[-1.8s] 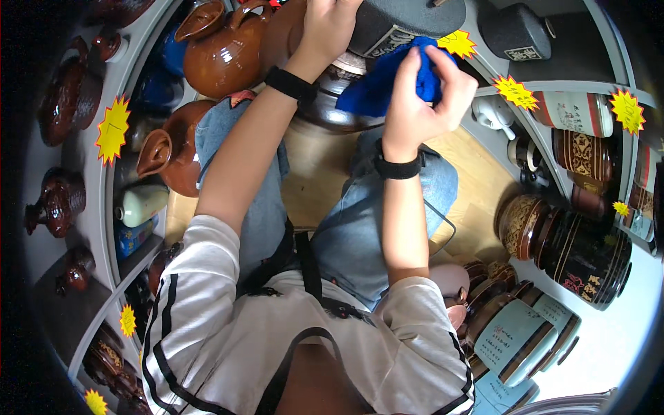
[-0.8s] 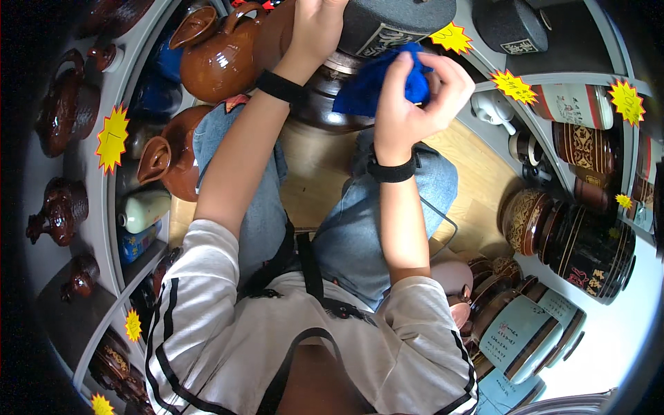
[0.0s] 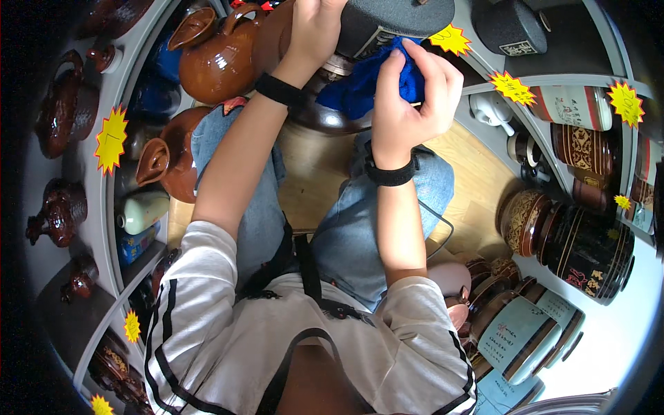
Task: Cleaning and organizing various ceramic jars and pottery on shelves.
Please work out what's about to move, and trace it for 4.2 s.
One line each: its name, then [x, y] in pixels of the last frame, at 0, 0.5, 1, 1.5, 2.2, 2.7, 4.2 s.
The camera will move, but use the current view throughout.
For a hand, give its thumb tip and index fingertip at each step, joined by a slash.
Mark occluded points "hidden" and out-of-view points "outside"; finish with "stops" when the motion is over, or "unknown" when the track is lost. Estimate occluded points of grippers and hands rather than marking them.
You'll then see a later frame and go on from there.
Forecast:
blue cloth: [368, 81] [367, 80] [365, 82] [361, 86] [358, 84] [358, 90] [403, 68]
right hand: [400, 54]/[412, 45] [401, 56]/[412, 46] [396, 54]/[406, 45] [390, 54]/[394, 44] [365, 59]/[373, 60] [376, 66]/[390, 71] [419, 63]/[428, 50]

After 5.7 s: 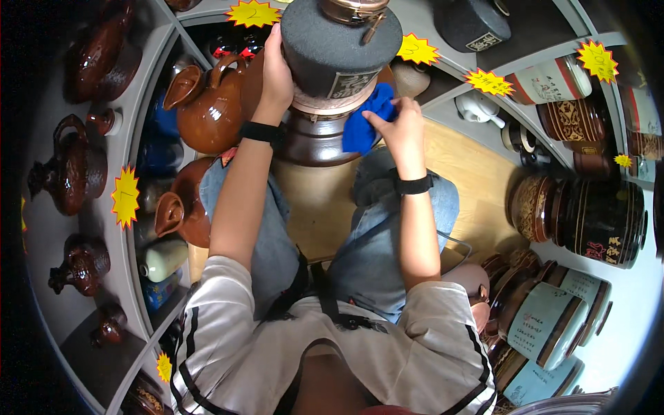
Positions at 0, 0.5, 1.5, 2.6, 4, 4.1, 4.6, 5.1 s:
dark gray jar with copper cap: [338, 46] [339, 42] outside outside outside stops
left hand: [270, 30]/[293, 15] [271, 31]/[297, 20] [295, 35]/[319, 30] [306, 41]/[319, 43] [301, 46]/[314, 52] [303, 47]/[316, 54] [309, 50]/[315, 57] [309, 54]/[314, 58]
right hand: [366, 118]/[393, 103] [399, 93]/[405, 90] outside outside [479, 2]/[493, 11] [478, 2]/[494, 13] [490, 6]/[496, 22] [481, 3]/[487, 13]

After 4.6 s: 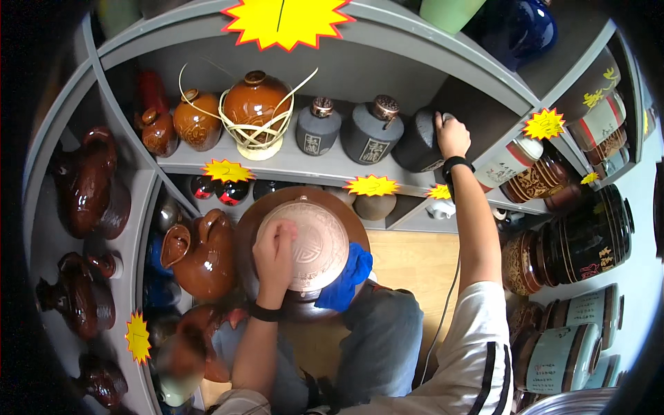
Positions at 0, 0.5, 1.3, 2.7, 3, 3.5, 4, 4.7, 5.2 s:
blue cloth: [347, 280] [347, 280] [347, 280] [347, 280] [347, 280] [347, 280] [339, 280] [399, 210] [316, 182]
pale green bottle with copper cap: [451, 12] [451, 12] [451, 12] [371, 209] [318, 216] [302, 215] [303, 213] [307, 217] [277, 212]
left hand: [285, 224]/[291, 227] [285, 225]/[290, 227] [292, 220]/[296, 219] [283, 233]/[288, 213] [334, 288]/[279, 214] [323, 257]/[272, 204] [326, 255]/[272, 209] [326, 235]/[265, 184] [298, 223]/[254, 190]
right hand: [436, 113]/[444, 125] [427, 111]/[434, 118] [476, 17]/[515, 10] [324, 265]/[388, 203] [291, 266]/[341, 208] [308, 264]/[341, 216] [350, 271]/[365, 251] [379, 201]/[398, 173] [319, 188]/[314, 172]

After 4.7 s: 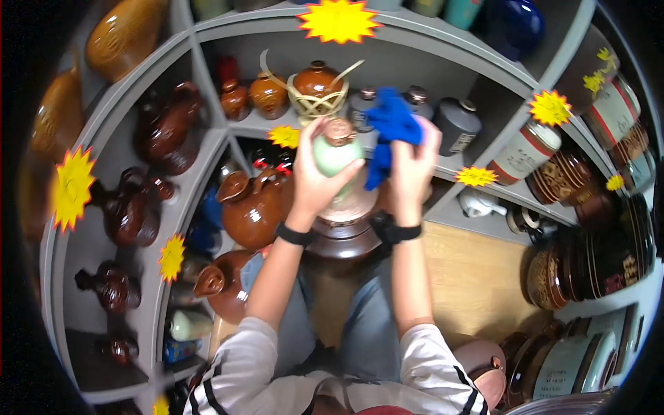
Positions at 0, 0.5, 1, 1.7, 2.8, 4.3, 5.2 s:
blue cloth: [390, 127] [353, 125] [348, 147] [343, 198] [343, 190] [323, 163] [339, 155]
pale green bottle with copper cap: [337, 151] [317, 153] [320, 162] [331, 159] [336, 158] stops
left hand: [349, 165]/[311, 123] [331, 162]/[302, 133] [336, 172]/[296, 140] [352, 175]/[306, 136] [359, 180]/[304, 142] [350, 182]/[311, 152] [349, 184]/[316, 148]
right hand: [388, 139]/[401, 120] [350, 138]/[348, 130] [355, 155]/[347, 146] [355, 166]/[346, 157] [365, 152]/[356, 141] [328, 169]/[348, 152] [346, 159]/[360, 142]

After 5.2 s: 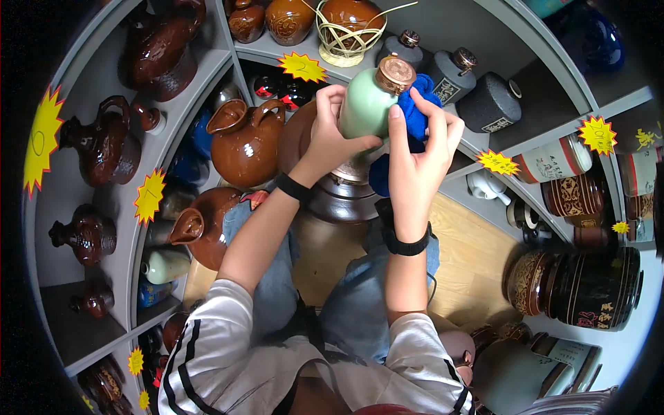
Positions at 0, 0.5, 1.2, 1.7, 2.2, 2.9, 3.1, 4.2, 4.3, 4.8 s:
blue cloth: [413, 116] [410, 127] [409, 115] [389, 119] [387, 140] [370, 169] stops
pale green bottle with copper cap: [372, 102] [377, 103] [374, 104] [370, 96] [377, 99] [376, 104] [375, 108] [364, 103] [364, 107] [379, 122]
left hand: [382, 141]/[349, 86] [375, 132]/[351, 82] [384, 140]/[348, 85] [355, 119]/[341, 82] [364, 124]/[349, 79] [376, 133]/[345, 84] [387, 146]/[341, 90] [386, 138]/[333, 88] [384, 139]/[330, 93] [393, 156]/[352, 97]
right hand: [394, 113]/[416, 98] [403, 107]/[423, 93] [384, 113]/[415, 97] [369, 117]/[400, 98] [411, 118]/[421, 100] [401, 125]/[402, 116] [398, 122]/[399, 115] [403, 124]/[410, 104] [407, 117]/[419, 87] [430, 128]/[417, 81]

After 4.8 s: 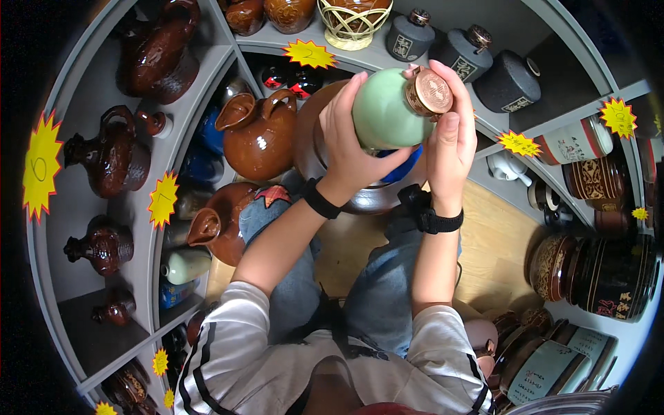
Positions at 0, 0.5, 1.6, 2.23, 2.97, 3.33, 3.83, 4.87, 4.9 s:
pale green bottle with copper cap: [395, 108] [388, 107] [374, 99] [368, 98] [365, 98] [367, 98] [380, 101] [387, 104] [388, 105]
left hand: [412, 143]/[363, 82] [406, 136]/[351, 82] [408, 133]/[336, 78] [403, 131]/[330, 78] [396, 137]/[338, 74] [394, 138]/[341, 72] [407, 140]/[342, 79] [404, 143]/[352, 78] [403, 146]/[352, 79]
right hand: [452, 113]/[433, 62] [456, 100]/[427, 51] [410, 95]/[423, 81] [401, 88]/[417, 83] [385, 95]/[403, 83] [381, 94]/[401, 82] [394, 88]/[420, 75] [417, 85]/[425, 63] [423, 84]/[428, 63]

